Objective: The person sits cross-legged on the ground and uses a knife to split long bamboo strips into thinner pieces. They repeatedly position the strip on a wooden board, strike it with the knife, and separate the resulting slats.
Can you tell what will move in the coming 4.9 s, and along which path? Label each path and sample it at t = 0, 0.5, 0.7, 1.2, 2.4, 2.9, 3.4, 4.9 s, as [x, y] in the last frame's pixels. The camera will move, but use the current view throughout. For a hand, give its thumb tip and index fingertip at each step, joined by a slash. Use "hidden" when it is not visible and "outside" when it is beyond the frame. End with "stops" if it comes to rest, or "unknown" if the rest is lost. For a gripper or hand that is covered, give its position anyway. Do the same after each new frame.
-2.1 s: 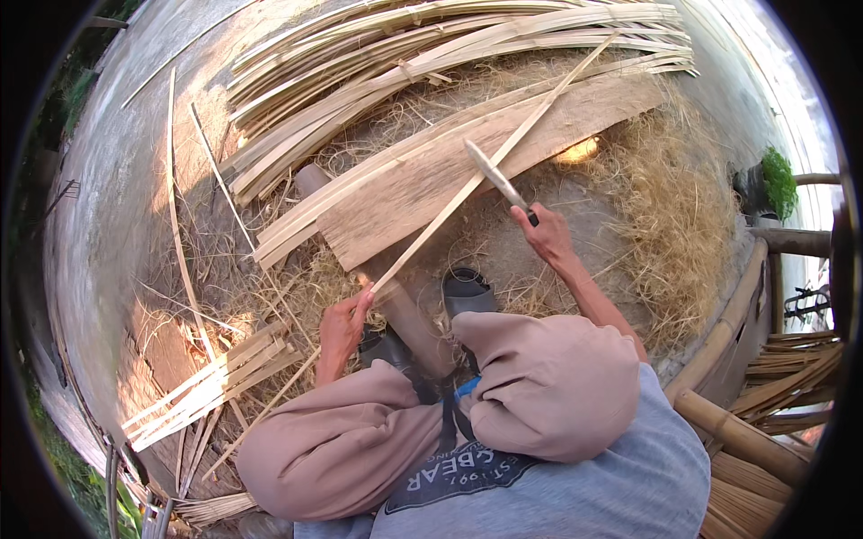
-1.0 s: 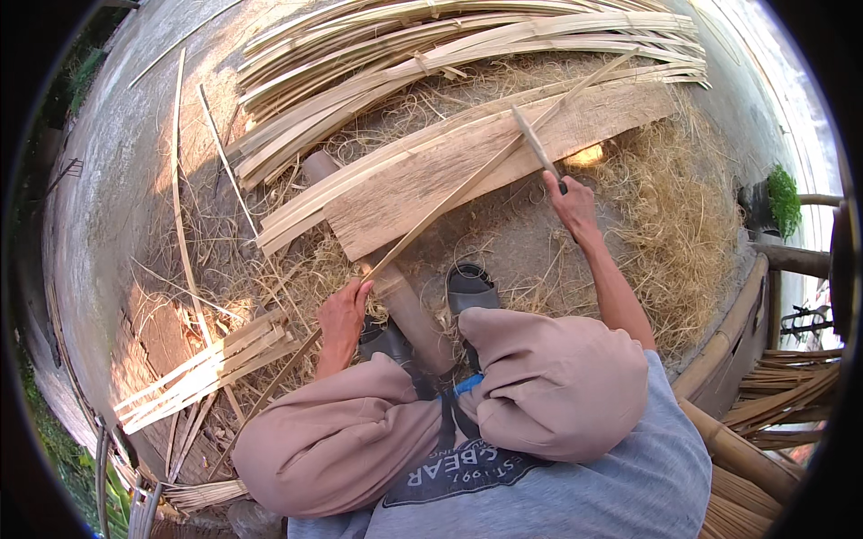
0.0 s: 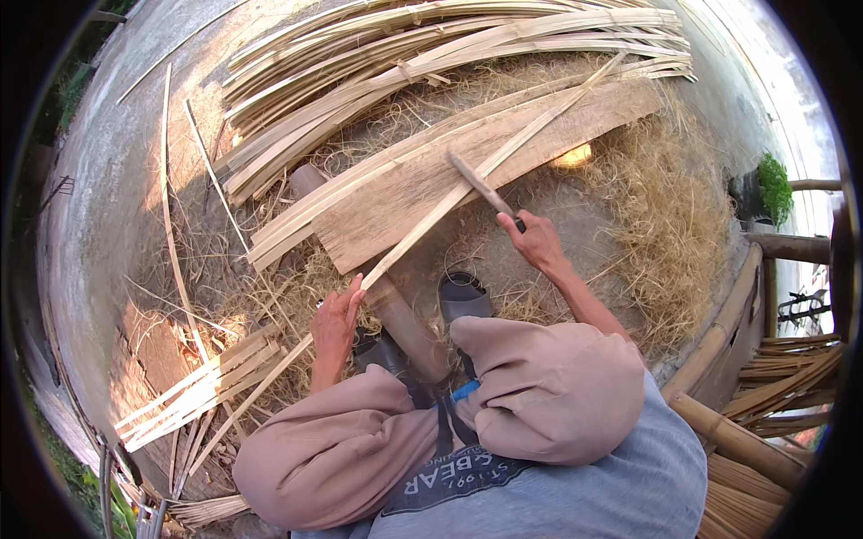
knife with black handle: [488, 191] [402, 285] [499, 188] [539, 164] [431, 262] [524, 173] [464, 214] [564, 155]
thin bamboo strip: [388, 261] [391, 263] [392, 266] [395, 264] [382, 272] [376, 268] [356, 277] [364, 288]
left hand: [360, 295]/[356, 278] [371, 296]/[358, 303] [377, 290]/[364, 298] [337, 334]/[325, 344] [367, 274]/[355, 305] [350, 278]/[338, 310] [309, 304]/[302, 337] [343, 313]/[340, 296]
right hand: [500, 216]/[519, 232] [435, 292]/[461, 288] [507, 215]/[530, 232] [534, 184]/[549, 205] [457, 285]/[481, 281] [526, 200]/[537, 223] [486, 239]/[511, 242] [563, 162]/[564, 192]

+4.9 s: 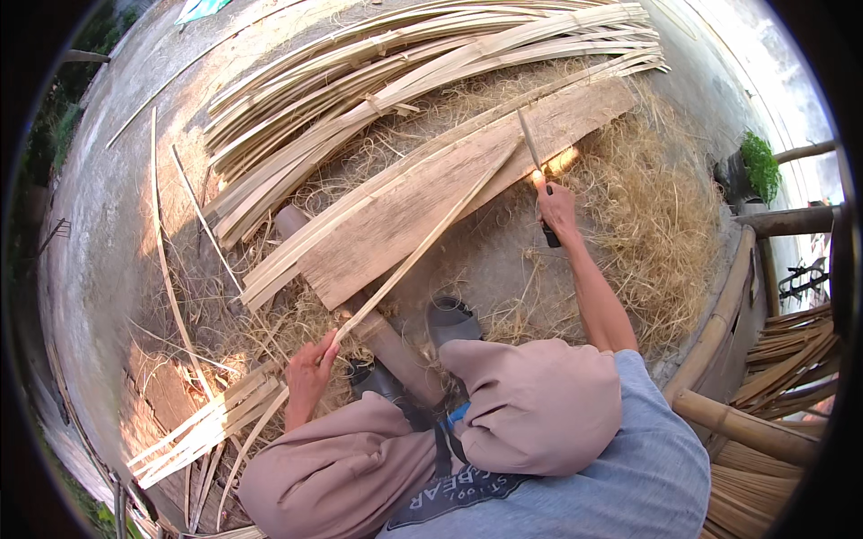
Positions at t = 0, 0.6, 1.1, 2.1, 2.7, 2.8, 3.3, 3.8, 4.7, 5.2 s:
knife with black handle: [537, 168] [531, 181] [411, 274] [538, 167] [524, 171] [473, 203] [454, 232] [480, 207] [540, 171] [539, 170]
thin bamboo strip: [353, 322] [350, 331] [354, 336] [338, 344] [355, 322] [356, 317] [353, 322] [342, 329] stops
left hand: [336, 348]/[332, 332] [328, 363]/[324, 346] [356, 344]/[348, 357] [329, 365]/[323, 367] [335, 358]/[327, 368] [343, 338]/[337, 359] [347, 329]/[337, 353] [311, 367]/[305, 389] stops
right hand: [536, 175]/[541, 205] [534, 194]/[550, 219] [435, 295]/[457, 292] [535, 174]/[544, 198] [523, 184]/[540, 209] [477, 219]/[498, 241] [477, 243]/[502, 254] [507, 218]/[531, 231] [535, 193]/[554, 215] [540, 194]/[558, 209]

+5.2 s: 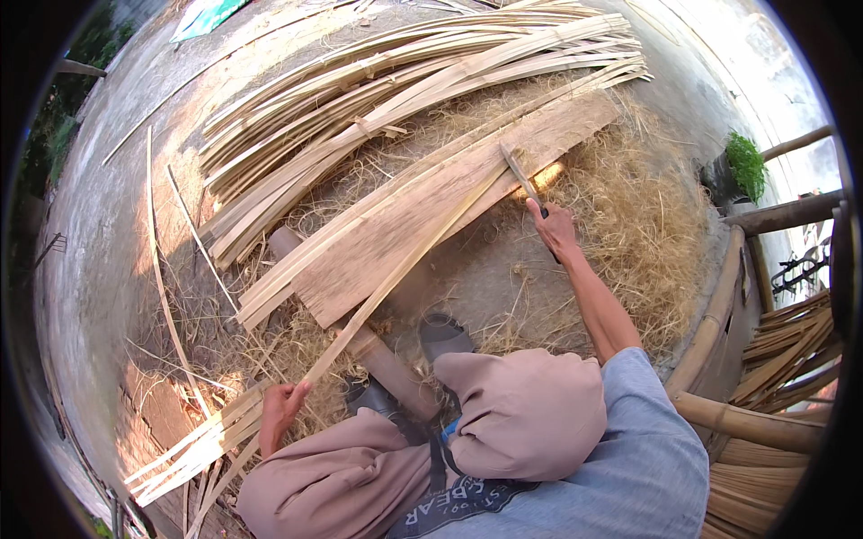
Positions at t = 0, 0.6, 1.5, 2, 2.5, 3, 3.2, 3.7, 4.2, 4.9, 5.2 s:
knife with black handle: [527, 187] [509, 191] [467, 214] [517, 191] [551, 172] [434, 251] [452, 226] [531, 181] [418, 287] [402, 300] [388, 318]
thin bamboo strip: [337, 345] [342, 345] [360, 325] [339, 347] [339, 359] [351, 332] [353, 329] [345, 334] stops
left hand: [308, 386]/[303, 405] [312, 384]/[309, 405] [364, 323]/[351, 337] [327, 373]/[316, 384] [312, 406]/[305, 411] [356, 336]/[353, 324] [354, 329]/[354, 320] [336, 349]/[336, 345] [341, 336]/[342, 333] stops
right hand: [529, 210]/[547, 224] [520, 211]/[537, 229] [470, 249]/[496, 256] [509, 213]/[531, 231] [544, 182]/[559, 202] [450, 282]/[470, 286] [468, 251]/[487, 263] [517, 189]/[524, 207] [445, 291]/[454, 317] [433, 301]/[441, 329] [423, 318]/[436, 338]

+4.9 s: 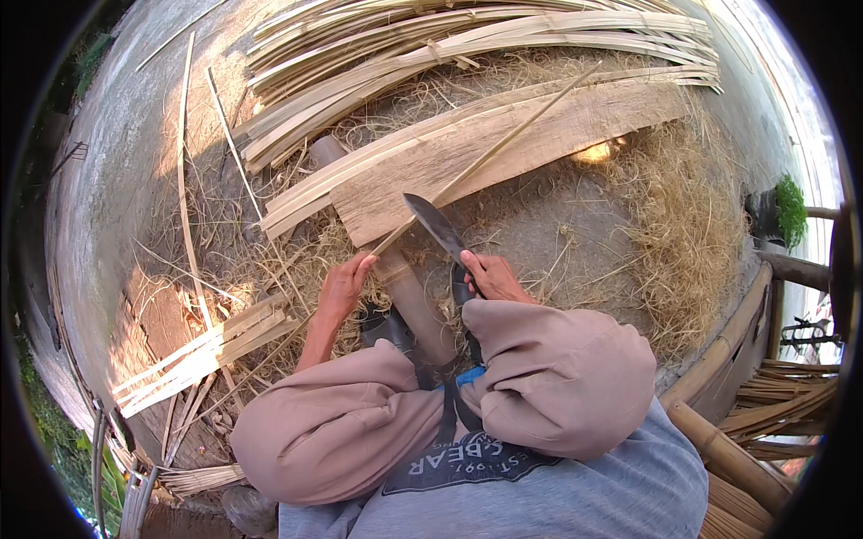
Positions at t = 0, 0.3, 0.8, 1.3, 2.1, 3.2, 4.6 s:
knife with black handle: [442, 233] [423, 249] [557, 135] [520, 164] [470, 215] [555, 195] [509, 188]
thin bamboo strip: [374, 255] [373, 253] [334, 293] [363, 264] [370, 271] [378, 266] [381, 270]
left hand: [371, 259]/[371, 259] [370, 258]/[372, 256] [302, 330]/[295, 306] [377, 264]/[363, 256] [382, 270]/[365, 277] [379, 271]/[377, 250] [382, 266]/[381, 278]
right hand: [475, 241]/[475, 272] [461, 256]/[468, 280] [571, 175]/[584, 159] [518, 206]/[535, 204] [500, 250]/[514, 243] [547, 221]/[555, 229] [536, 215]/[550, 218]

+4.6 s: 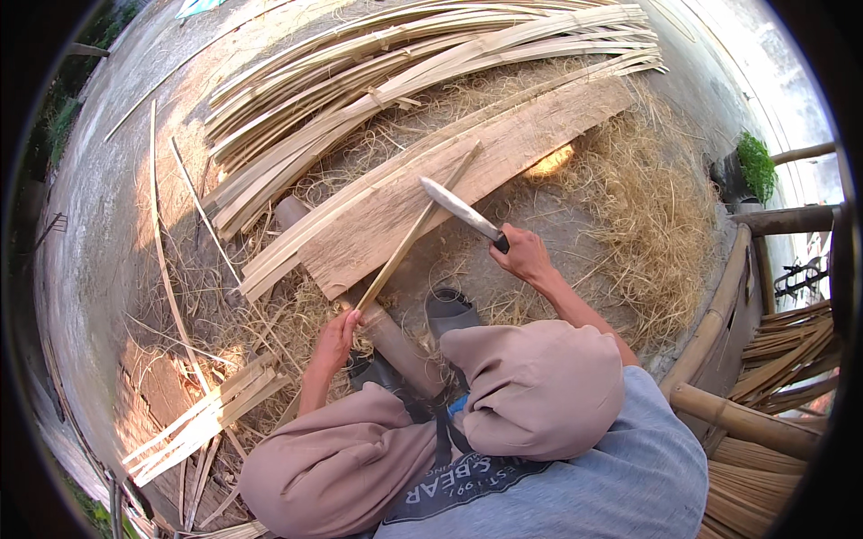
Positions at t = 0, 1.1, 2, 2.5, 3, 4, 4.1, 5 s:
knife with black handle: [467, 214] [506, 197] [304, 323] [370, 258] [478, 246] [478, 239] [486, 236] [434, 221]
thin bamboo strip: [355, 317] [317, 342] [239, 423] [212, 443] [202, 426] hidden hidden hidden
thin bamboo strip: hidden hidden hidden [350, 184] [398, 153] [397, 141] [405, 134] [476, 173]
left hand: [357, 312]/[360, 323] [331, 317]/[332, 350] [302, 375]/[319, 373] [224, 422]/[227, 424] [289, 259]/[279, 252] [274, 239]/[266, 251] [266, 221]/[255, 241] [365, 293]/[355, 316]
right hand: [498, 235]/[512, 235] [505, 224]/[520, 229] [343, 342]/[353, 321] [383, 288]/[396, 285] [474, 279]/[489, 291] [474, 273]/[486, 285] [482, 270]/[491, 283] [458, 241]/[477, 251]

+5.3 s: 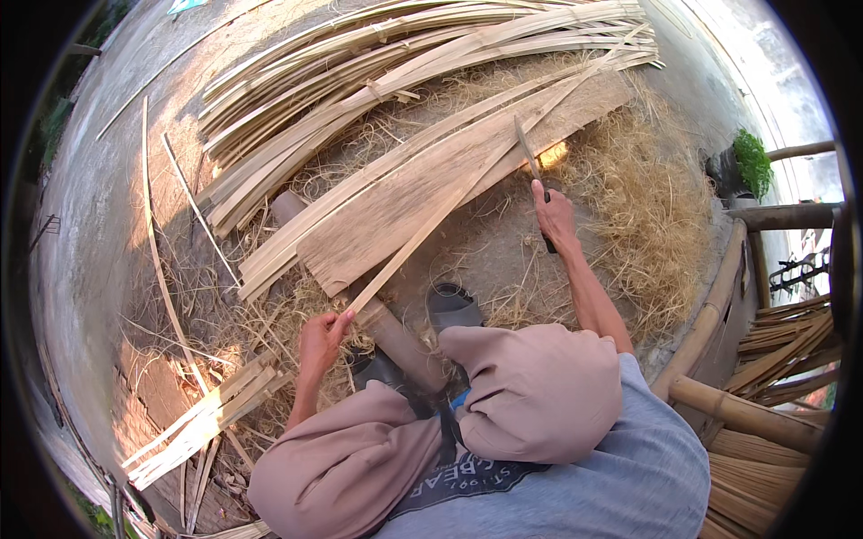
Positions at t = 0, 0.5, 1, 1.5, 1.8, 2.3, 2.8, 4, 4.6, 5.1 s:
knife with black handle: [534, 171] [508, 177] [509, 167] [506, 175] [539, 156] [552, 150] [477, 190] [481, 188] [532, 156] [461, 208]
thin bamboo strip: [472, 182] [443, 221] [434, 222] [425, 233] [411, 248] [423, 240] [444, 220] [418, 248] [454, 201] [459, 193]
left hand: [351, 312]/[345, 333] [299, 371]/[299, 387] [290, 391]/[288, 406] [287, 400]/[284, 408] [271, 422]/[272, 437] [278, 420]/[280, 440] [331, 356]/[326, 370] [281, 419]/[284, 434] [344, 315]/[344, 340] [360, 302]/[355, 330]
right hand: [524, 194]/[535, 221] [507, 209]/[525, 226] [520, 185]/[533, 211] [512, 206]/[532, 218] [528, 185]/[547, 203] [552, 160]/[558, 189] [489, 227]/[509, 239] [514, 189]/[533, 201] [535, 173]/[551, 196] [473, 234]/[493, 249]

